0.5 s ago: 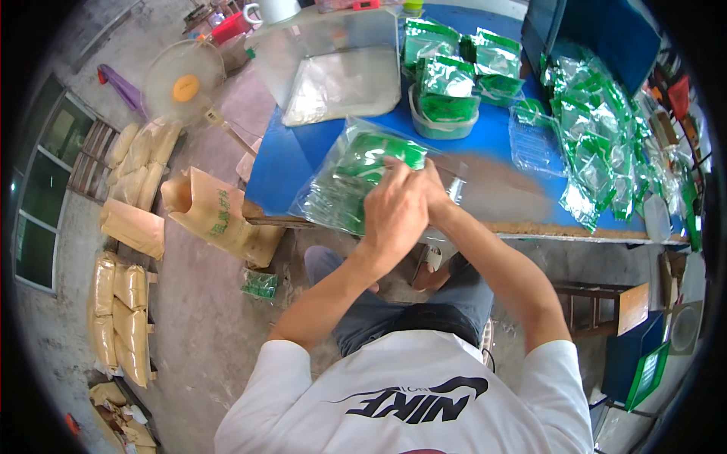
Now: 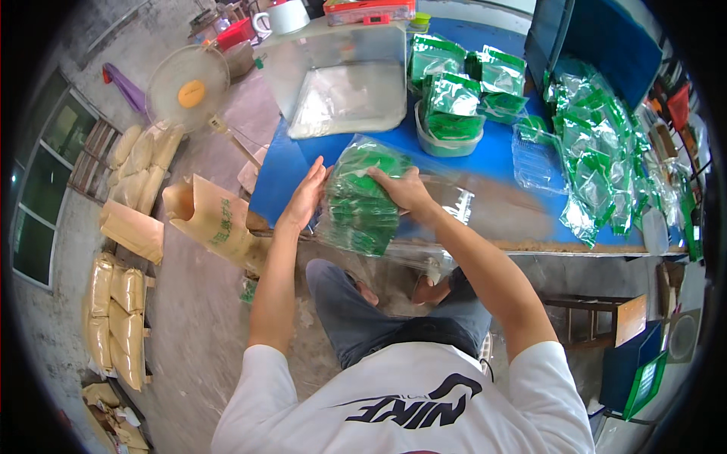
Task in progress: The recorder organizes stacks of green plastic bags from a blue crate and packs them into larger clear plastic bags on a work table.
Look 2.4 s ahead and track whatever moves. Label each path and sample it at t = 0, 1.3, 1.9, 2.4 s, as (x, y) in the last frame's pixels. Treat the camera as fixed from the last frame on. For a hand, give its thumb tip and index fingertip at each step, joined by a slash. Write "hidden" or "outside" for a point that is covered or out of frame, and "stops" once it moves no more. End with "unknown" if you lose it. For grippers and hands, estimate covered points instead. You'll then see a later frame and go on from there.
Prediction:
large clear plastic zip bag: (392, 207) (392, 225) (381, 221) (382, 216)
left hand: (318, 168)/(322, 161) (347, 230)/(338, 174) (354, 214)/(349, 159) (387, 213)/(391, 179)
right hand: (373, 176)/(405, 171) (396, 228)/(398, 237) (406, 231)/(399, 237) (459, 98)/(454, 70)

